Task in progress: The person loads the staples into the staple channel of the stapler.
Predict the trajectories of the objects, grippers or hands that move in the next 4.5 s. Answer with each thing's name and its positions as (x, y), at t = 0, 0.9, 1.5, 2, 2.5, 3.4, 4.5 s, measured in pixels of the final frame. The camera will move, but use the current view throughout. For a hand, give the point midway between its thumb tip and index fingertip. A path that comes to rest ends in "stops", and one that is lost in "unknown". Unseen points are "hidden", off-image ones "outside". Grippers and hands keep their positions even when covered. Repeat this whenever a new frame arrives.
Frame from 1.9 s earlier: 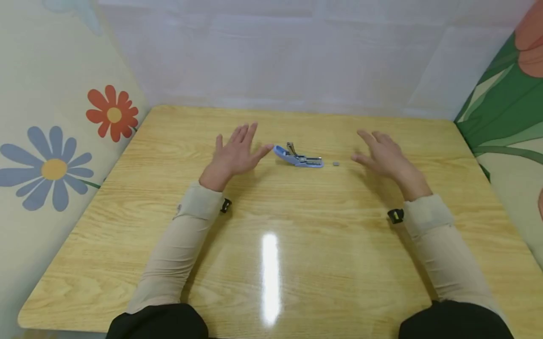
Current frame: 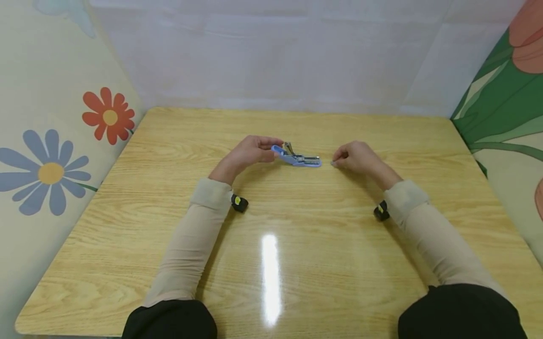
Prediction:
small strip of staples: (333, 164) (339, 150) (334, 138) (323, 141) (317, 143) (312, 149) (310, 158)
right hand: (316, 162) (320, 151) (317, 136) (306, 141) (299, 142) (294, 148) (293, 158)

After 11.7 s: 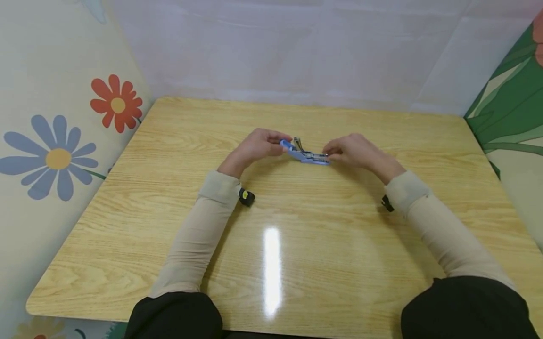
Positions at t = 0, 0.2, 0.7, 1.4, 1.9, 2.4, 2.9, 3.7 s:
blue stapler: (305, 157) (305, 157) (306, 156) (308, 155) (313, 153) (318, 153) (321, 154) (324, 154)
left hand: (272, 145) (272, 145) (273, 146) (282, 140) (296, 140) (300, 150) (299, 155) (300, 156)

